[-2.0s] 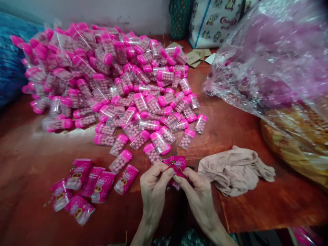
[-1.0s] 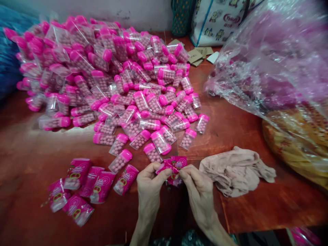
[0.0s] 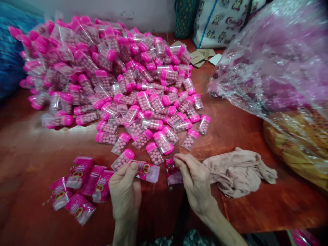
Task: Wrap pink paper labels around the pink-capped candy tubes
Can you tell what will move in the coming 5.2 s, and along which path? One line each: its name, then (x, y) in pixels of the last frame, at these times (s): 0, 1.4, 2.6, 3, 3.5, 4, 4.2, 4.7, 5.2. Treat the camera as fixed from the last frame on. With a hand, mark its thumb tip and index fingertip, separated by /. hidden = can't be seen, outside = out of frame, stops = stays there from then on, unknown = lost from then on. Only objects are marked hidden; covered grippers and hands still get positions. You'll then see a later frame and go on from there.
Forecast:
pink printed label sleeve: (146, 172) (132, 162) (146, 153) (162, 161) (165, 168) (159, 184) (137, 189) (138, 186) (146, 183)
pink-capped candy tube: (154, 153) (161, 169) (165, 170) (178, 180) (175, 188) (163, 191) (142, 194) (138, 186) (146, 183)
left hand: (139, 163)/(139, 165) (122, 156)/(122, 159) (151, 156)/(161, 154) (165, 167)/(174, 161) (168, 174)/(169, 177) (167, 191)/(167, 189) (153, 205)/(150, 199) (120, 194)/(122, 189) (152, 179)/(149, 166)
right hand: (178, 160)/(172, 160) (159, 174)/(161, 168) (169, 181)/(169, 165) (173, 189)/(176, 176) (167, 200)/(178, 167) (168, 205)/(168, 180) (148, 209)/(148, 187) (188, 172)/(191, 169) (186, 171)/(188, 171)

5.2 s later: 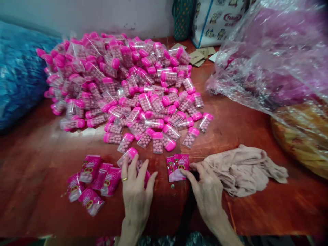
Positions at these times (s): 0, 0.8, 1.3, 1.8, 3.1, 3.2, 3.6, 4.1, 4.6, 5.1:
pink printed label sleeve: (147, 178) (129, 188) (118, 194) stops
pink-capped candy tube: (147, 178) (129, 188) (118, 194) stops
pink printed label sleeve: (177, 167) (174, 170) (159, 179) (161, 176) (134, 173) (126, 172) (113, 167) (126, 163) (130, 155) (136, 150)
pink-capped candy tube: (158, 142) (158, 142) (158, 142) (158, 142) (158, 142) (158, 142) (156, 148) (155, 174) (162, 166) (163, 167)
left hand: (153, 175)/(150, 162) (141, 186)/(139, 176) (170, 169)/(172, 168) (170, 168)/(172, 167) (140, 163)/(138, 164) (133, 162)/(131, 161) (116, 158)/(120, 158) (128, 155)/(131, 154) (148, 154)/(149, 151) (149, 154)/(158, 148)
right hand: (186, 168)/(188, 169) (188, 171)/(184, 169) (174, 181)/(175, 171) (173, 177)/(174, 183) (154, 165)/(156, 171) (151, 155)/(158, 152) (151, 156)/(156, 146) (151, 184)/(153, 166) (161, 174)/(162, 154) (163, 175)/(163, 153)

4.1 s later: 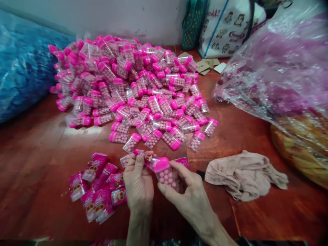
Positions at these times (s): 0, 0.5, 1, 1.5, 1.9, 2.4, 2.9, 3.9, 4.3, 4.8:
pink printed label sleeve: (147, 159) (152, 154) (157, 150) (155, 155) (160, 148) (167, 153) (161, 147) (185, 153) (192, 153) (187, 149)
pink-capped candy tube: (166, 174) (171, 166) (174, 168) (170, 173) (174, 169) (174, 169) (172, 169) (175, 169) (178, 168) (180, 163)
left hand: (142, 153)/(142, 153) (160, 154)/(160, 151) (162, 154)/(168, 149) (163, 154)/(172, 152) (167, 154)/(180, 153) (176, 161)/(184, 158) (176, 166)/(180, 165) (186, 170)/(180, 168) (187, 169)/(183, 169) (182, 161)/(181, 156)
right hand: (163, 183)/(164, 166) (172, 174)/(172, 154) (175, 175)/(174, 154) (171, 181)/(169, 161) (173, 177)/(172, 162) (173, 177)/(170, 166) (187, 163)/(186, 153) (184, 158)/(179, 158) (185, 160)/(183, 163) (187, 158)/(180, 162)

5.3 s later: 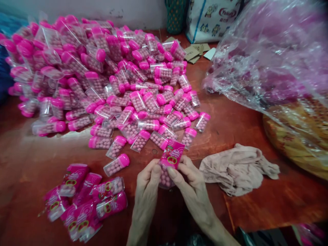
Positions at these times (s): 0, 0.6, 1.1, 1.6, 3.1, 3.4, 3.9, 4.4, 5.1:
pink printed label sleeve: (172, 154) (154, 160) (153, 165) (150, 166) (153, 164) (162, 161) (172, 166) (174, 164) (172, 166)
pink-capped candy tube: (167, 174) (159, 177) (158, 179) (156, 180) (157, 176) (161, 171) (168, 173) (171, 170) (170, 171)
left hand: (159, 164)/(164, 163) (156, 172)/(159, 171) (153, 177)/(157, 172) (149, 174)/(157, 171) (156, 170)/(167, 169) (162, 176)/(170, 182) (172, 182)/(175, 191) (172, 187)/(174, 169) (168, 180)/(170, 176)
right hand: (170, 170)/(164, 173) (159, 194)/(157, 195) (160, 202)/(156, 198) (158, 196)/(153, 198) (157, 189)/(153, 184) (167, 180)/(171, 173) unknown

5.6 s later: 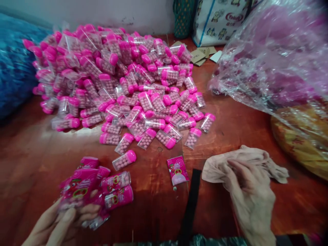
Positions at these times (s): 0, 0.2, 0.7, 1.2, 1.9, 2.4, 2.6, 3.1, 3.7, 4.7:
pink printed label sleeve: (149, 169) (136, 171) (99, 178) stops
pink-capped candy tube: (147, 172) (134, 174) (99, 178) stops
pink printed label sleeve: (177, 170) (177, 170) (177, 170) (177, 170) (174, 164) (181, 160) (178, 165) (171, 178) (172, 174) (172, 174)
crumpled beige cloth: (243, 165) (245, 167) (248, 169) (253, 170) (245, 172) stops
right hand: (224, 168)/(224, 161) (226, 174)/(225, 164) (226, 171)/(222, 175) (224, 162)/(222, 161) (181, 164)/(183, 165) (196, 160)/(188, 158) (187, 170)/(181, 169) (173, 177)/(173, 185) (176, 178)/(175, 188) (173, 177)/(173, 188)

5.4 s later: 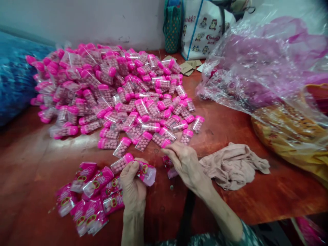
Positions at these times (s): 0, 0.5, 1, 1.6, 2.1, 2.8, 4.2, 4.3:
pink printed label sleeve: (146, 173) (135, 173) (125, 171) (136, 164) (137, 161) (142, 155) (143, 151) (143, 152)
pink-capped candy tube: (161, 140) (158, 146) (155, 152) (161, 170) (159, 168) (161, 166) stops
left hand: (139, 161)/(140, 163) (124, 163)/(122, 162) (113, 164)/(110, 168) (125, 159)/(125, 162) (139, 155)/(132, 154) (146, 157)/(150, 147) (150, 156)/(161, 153) (148, 157)/(159, 154)
right hand: (165, 151)/(165, 158) (155, 162)/(144, 152) (156, 163)/(156, 155) (157, 182)/(164, 174) (158, 177)/(160, 170) (160, 175)/(162, 165) (166, 172)/(166, 163) (164, 174)/(165, 165)

